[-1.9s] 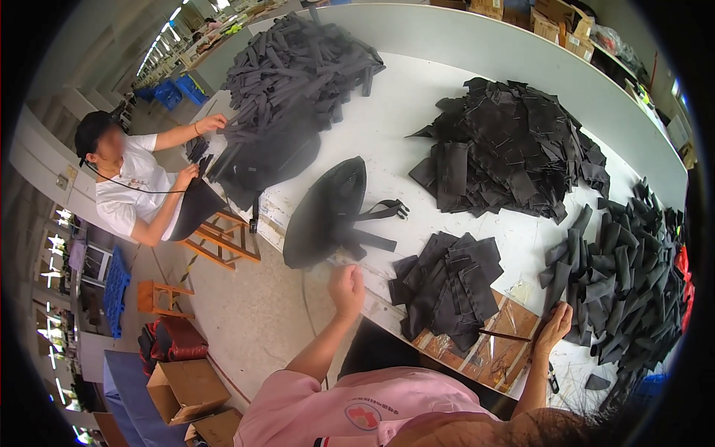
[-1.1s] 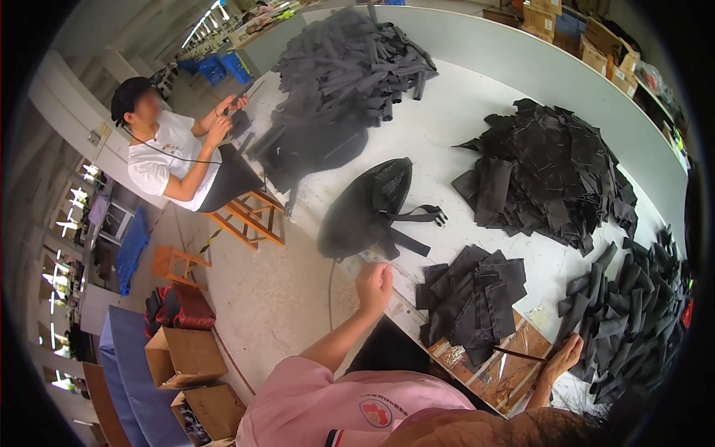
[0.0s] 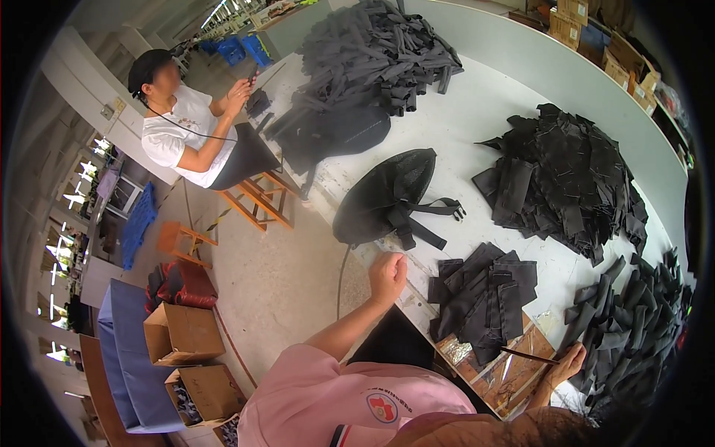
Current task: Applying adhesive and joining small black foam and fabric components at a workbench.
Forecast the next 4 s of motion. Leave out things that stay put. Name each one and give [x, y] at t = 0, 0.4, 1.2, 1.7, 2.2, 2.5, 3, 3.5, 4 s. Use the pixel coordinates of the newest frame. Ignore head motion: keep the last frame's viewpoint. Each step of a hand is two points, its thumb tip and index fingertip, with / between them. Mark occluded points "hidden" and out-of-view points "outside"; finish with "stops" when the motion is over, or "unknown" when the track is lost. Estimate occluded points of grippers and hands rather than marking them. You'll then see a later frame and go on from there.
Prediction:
black sewn fabric sleeve: [449, 269] [449, 269] [449, 269] [449, 269] [449, 269] [449, 269] [443, 259] [467, 321] [490, 365]
left hand: [403, 259]/[402, 260] [404, 259]/[402, 261] [404, 259]/[402, 261] [403, 261]/[401, 263] [400, 259]/[399, 262] [418, 261]/[416, 254] [436, 245]/[431, 242] [439, 314]/[446, 304] [457, 369]/[457, 365]
right hand: [580, 344]/[573, 344] [580, 344]/[574, 344] [581, 343]/[574, 344] [580, 345]/[575, 345] [579, 345]/[574, 344] [580, 345]/[575, 345] [580, 341]/[573, 343] [477, 374]/[475, 370] [480, 363]/[486, 376]

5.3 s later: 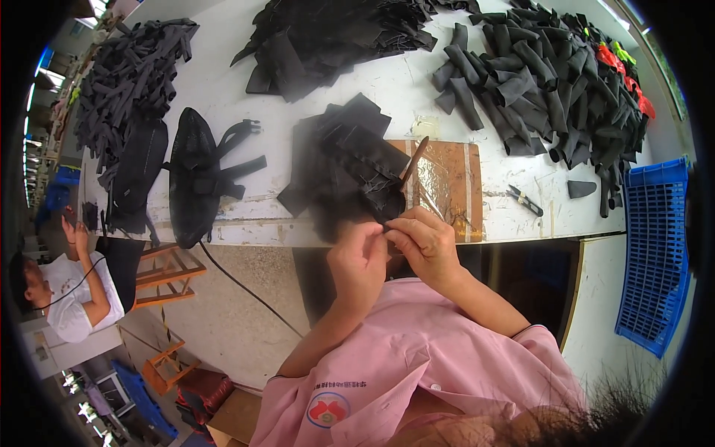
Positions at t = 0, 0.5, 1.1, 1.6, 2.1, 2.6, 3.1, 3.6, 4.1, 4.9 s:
black sewn fabric sleeve: [385, 208] [386, 202] [389, 208] [417, 238] [406, 219] [431, 203] [411, 165] [402, 168] [383, 160] [413, 165]
left hand: [380, 233]/[378, 228] [390, 238]/[379, 223] [378, 222]/[371, 214] [407, 255]/[401, 215] [394, 222]/[370, 207] [425, 216]/[415, 187] [386, 156]/[414, 112] [384, 163]/[381, 139] [371, 168]/[364, 154] [442, 173]/[434, 157]
right hand: [390, 239]/[393, 224] [397, 232]/[398, 230] [402, 221]/[401, 228] [434, 222]/[422, 226] [416, 209]/[418, 217] [437, 186]/[442, 184] [433, 120]/[423, 154] [405, 148]/[409, 172] [401, 190]/[419, 154] [408, 186]/[418, 180]

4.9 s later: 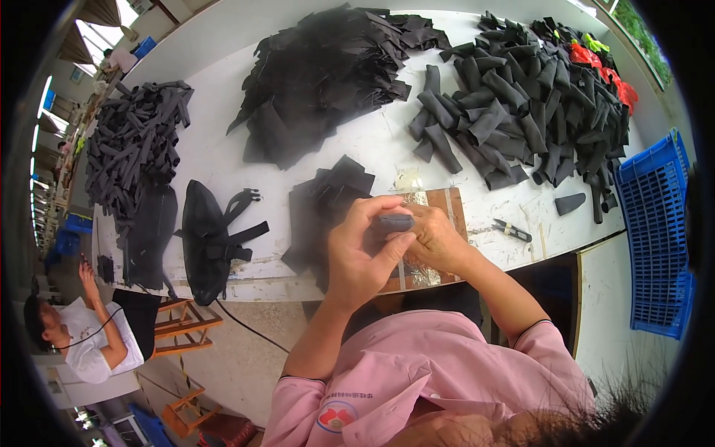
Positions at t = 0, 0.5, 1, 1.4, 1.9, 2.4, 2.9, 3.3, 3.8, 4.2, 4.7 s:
black sewn fabric sleeve: [392, 225] [382, 227] [371, 238] [374, 240] [377, 220] hidden hidden hidden hidden hidden hidden
black sewn fabric sleeve: hidden hidden hidden hidden hidden [364, 209] [369, 259] [387, 264] [376, 261] [377, 267] [393, 286]
left hand: [412, 233]/[404, 220] [401, 228]/[396, 215] [342, 231]/[346, 221] [373, 221]/[376, 214] [341, 199]/[349, 195] [354, 199]/[354, 195] [355, 261]/[346, 256] [365, 269]/[365, 273] [381, 278]/[381, 278] [372, 280]/[358, 265] [386, 297]/[383, 272]
right hand: [391, 242]/[401, 234] [386, 246]/[396, 240] [382, 244]/[401, 236] [386, 247]/[408, 242] [390, 233]/[411, 238] [424, 229]/[416, 247] [359, 277]/[367, 256] [388, 269]/[392, 265] [384, 290]/[389, 272] [385, 274]/[385, 268] [392, 261]/[395, 273]

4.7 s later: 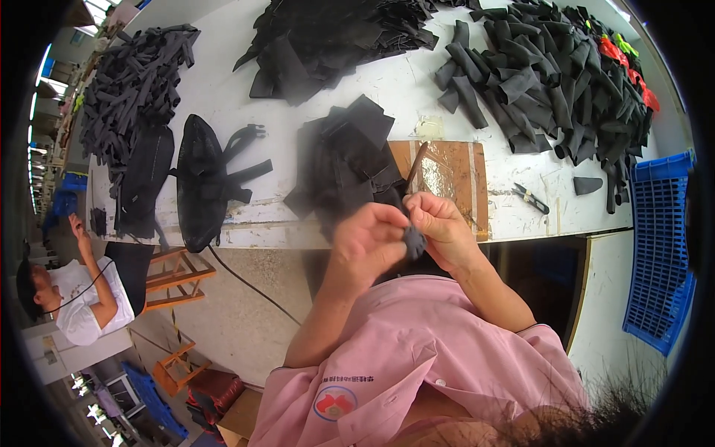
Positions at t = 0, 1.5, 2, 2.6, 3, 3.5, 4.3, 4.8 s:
black sewn fabric sleeve: [412, 237] [391, 165] [411, 173] [401, 164] [415, 174] [389, 179] [403, 183] hidden
left hand: [403, 248]/[402, 219] [372, 152]/[383, 134] [397, 159]/[396, 130] [432, 181]/[428, 158] [440, 183]/[432, 144] [333, 149]/[343, 146] [398, 160]/[400, 147] [382, 164]/[372, 156]
right hand: [413, 209]/[414, 222] [411, 131]/[412, 162] [431, 153]/[426, 168] [410, 188]/[428, 179] [409, 189]/[415, 186] [408, 190]/[431, 185] [405, 187]/[427, 188] [509, 126]/[475, 140]

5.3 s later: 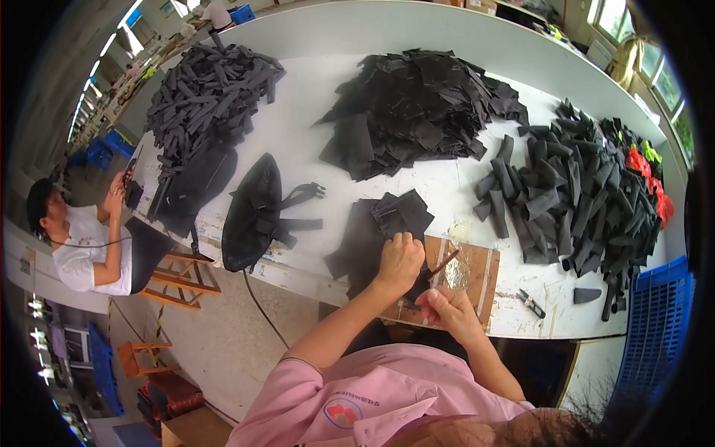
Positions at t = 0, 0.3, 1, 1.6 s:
left hand: [415, 256]/[412, 253] [412, 249]/[410, 249] [415, 299]/[413, 298] [414, 300]/[414, 288]
right hand: [433, 292]/[420, 307] [414, 316]/[417, 317] [416, 309]/[428, 294] [425, 304]/[427, 296]

